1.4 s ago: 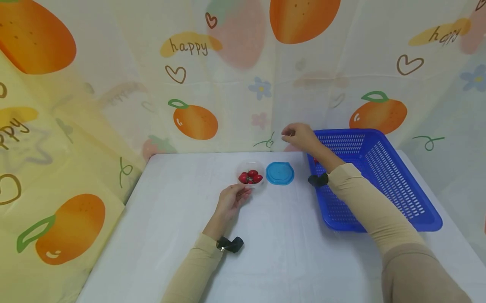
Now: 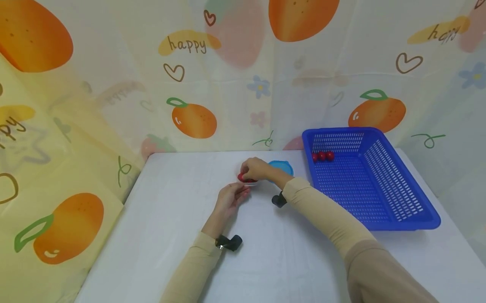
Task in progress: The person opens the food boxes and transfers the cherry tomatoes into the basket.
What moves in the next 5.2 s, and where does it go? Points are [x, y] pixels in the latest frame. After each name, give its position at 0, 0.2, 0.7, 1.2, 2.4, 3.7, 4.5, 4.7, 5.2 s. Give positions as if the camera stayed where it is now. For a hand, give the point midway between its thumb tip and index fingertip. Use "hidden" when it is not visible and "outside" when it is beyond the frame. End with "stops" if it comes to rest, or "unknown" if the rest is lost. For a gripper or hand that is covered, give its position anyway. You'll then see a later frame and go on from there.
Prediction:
red cherry tomato: [241, 177] [241, 177] [242, 175] [252, 162] [324, 130] [337, 155] stops
right hand: [237, 176] [236, 177] [237, 176] [248, 163] [319, 131] [333, 155] [333, 143] [327, 135] [299, 128]

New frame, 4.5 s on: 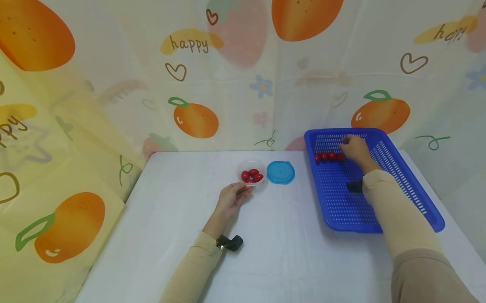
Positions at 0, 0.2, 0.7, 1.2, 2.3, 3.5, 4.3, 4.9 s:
red cherry tomato: [258, 178] [258, 178] [258, 178] [258, 178] [258, 178] hidden hidden [257, 167]
right hand: [336, 143] [329, 135] [301, 129] [272, 143] [249, 174] [245, 177] [247, 178] [251, 167]

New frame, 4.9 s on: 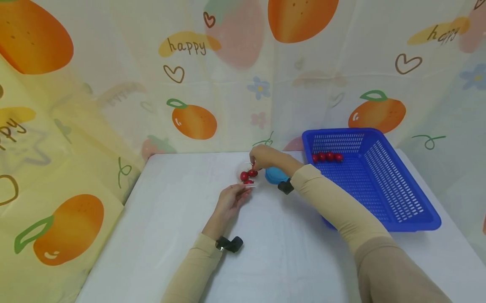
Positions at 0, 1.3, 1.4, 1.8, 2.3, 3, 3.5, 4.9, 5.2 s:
red cherry tomato: [255, 167] [293, 134] [298, 134] [313, 143] [315, 156] [318, 165] [318, 166] hidden [320, 169]
right hand: [249, 168] [289, 134] [294, 135] [308, 144] [311, 157] [310, 166] [309, 165] [263, 153] [250, 163]

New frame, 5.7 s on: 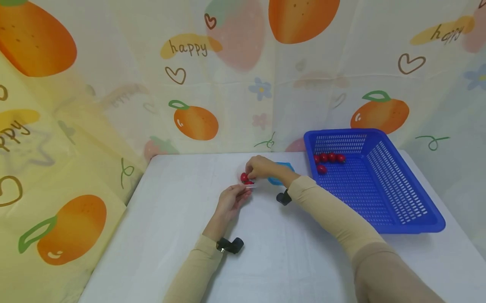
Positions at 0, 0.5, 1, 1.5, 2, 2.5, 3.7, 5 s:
red cherry tomato: [248, 183] [248, 181] [246, 180] [248, 175] [256, 165] [268, 153] [308, 142] [327, 162]
right hand: [243, 177] [243, 183] [241, 183] [243, 179] [251, 165] [262, 153] [303, 143] [321, 162]

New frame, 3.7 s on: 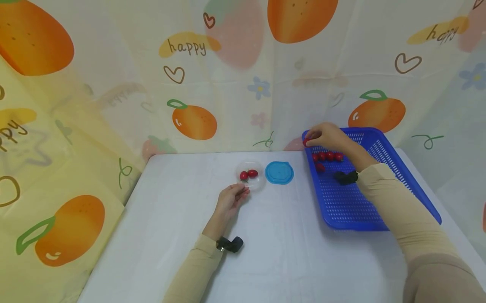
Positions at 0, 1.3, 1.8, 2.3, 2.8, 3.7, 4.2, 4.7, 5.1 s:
red cherry tomato: [306, 141] [325, 161] [326, 165] stops
right hand: [302, 142] [320, 161] [319, 163] [324, 150] [307, 139] [263, 149] [248, 161] [243, 170] [244, 175]

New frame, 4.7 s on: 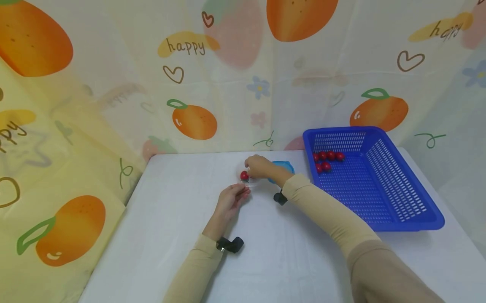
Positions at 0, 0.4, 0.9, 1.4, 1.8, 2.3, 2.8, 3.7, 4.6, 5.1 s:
red cherry tomato: hidden hidden hidden hidden [251, 165] [253, 158] [264, 149] [286, 136] [325, 145] [335, 158]
right hand: [243, 170] [244, 175] [244, 177] [245, 172] [248, 166] [248, 160] [257, 153] [281, 137] [320, 145] [329, 158]

